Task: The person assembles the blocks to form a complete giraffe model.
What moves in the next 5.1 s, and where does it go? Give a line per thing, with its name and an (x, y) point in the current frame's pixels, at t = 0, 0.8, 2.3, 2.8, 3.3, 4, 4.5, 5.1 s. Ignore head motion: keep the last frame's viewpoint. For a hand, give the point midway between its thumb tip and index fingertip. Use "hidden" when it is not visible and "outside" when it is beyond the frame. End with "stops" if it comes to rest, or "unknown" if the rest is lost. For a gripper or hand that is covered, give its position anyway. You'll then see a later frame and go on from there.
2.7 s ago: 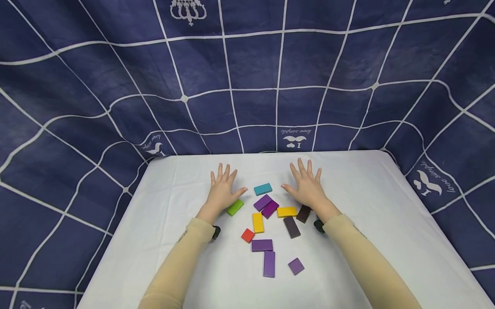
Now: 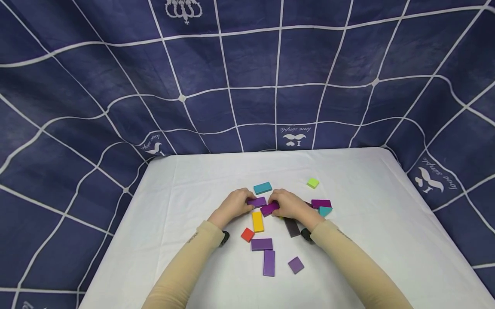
magenta rectangular block: (269, 209) (278, 199) (276, 201) (276, 201) (276, 201) (277, 203) stops
right hand: (267, 211) (276, 202) (288, 209) (288, 216) (279, 210) stops

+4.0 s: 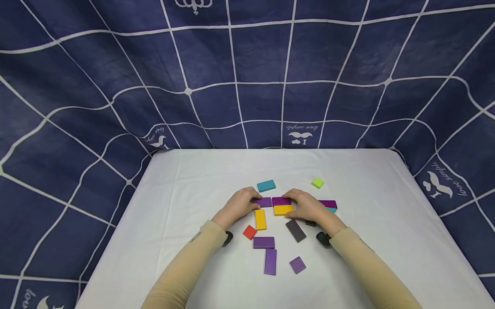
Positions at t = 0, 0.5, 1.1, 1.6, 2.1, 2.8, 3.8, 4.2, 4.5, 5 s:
left hand: (260, 204) (262, 205) (262, 207) (262, 207) (260, 220) (257, 221) (262, 216) stops

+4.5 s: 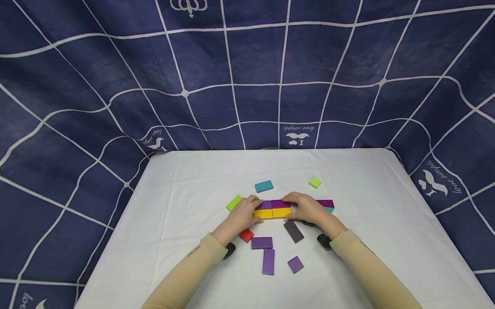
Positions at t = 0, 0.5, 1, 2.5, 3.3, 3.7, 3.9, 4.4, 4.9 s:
purple rectangular block: (261, 243) (261, 243) (261, 243) (258, 235) stops
left hand: (261, 213) (262, 214) (262, 215) (256, 238) (255, 241) (257, 239) (255, 233) (242, 240) (242, 246)

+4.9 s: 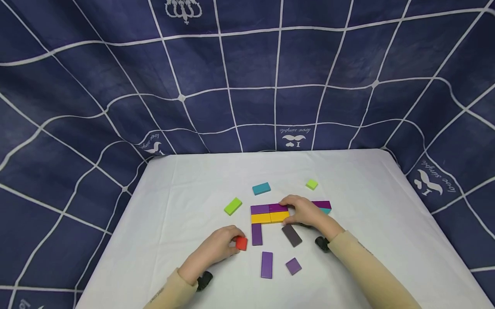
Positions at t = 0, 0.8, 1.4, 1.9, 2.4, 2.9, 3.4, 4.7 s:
red square block: (241, 243) (256, 256) (256, 250) (257, 249) (257, 251) stops
left hand: (239, 248) (254, 262) (257, 252) (258, 246) (257, 229) unknown

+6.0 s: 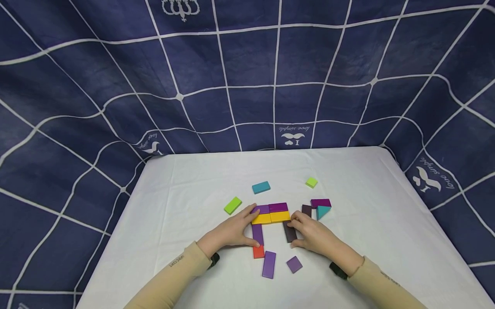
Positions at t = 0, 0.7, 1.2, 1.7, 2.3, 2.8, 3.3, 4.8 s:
purple square block: (294, 264) (294, 263) (294, 250) (294, 248) (293, 247) hidden hidden (293, 248)
purple rectangular block: (268, 264) (268, 264) (268, 264) (268, 264) (268, 264) (268, 264) (269, 267) (292, 189)
right hand: (287, 239) (291, 270) (291, 256) (288, 254) (287, 254) (276, 258) (264, 267) (291, 191)

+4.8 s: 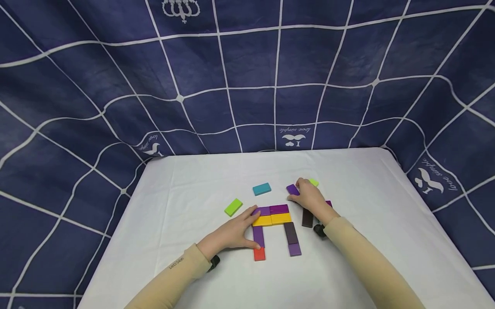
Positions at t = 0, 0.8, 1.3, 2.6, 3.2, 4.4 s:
purple rectangular block: (293, 191) (292, 202) stops
right hand: (292, 192) (289, 205) (289, 208) (287, 235) (289, 238) (283, 224)

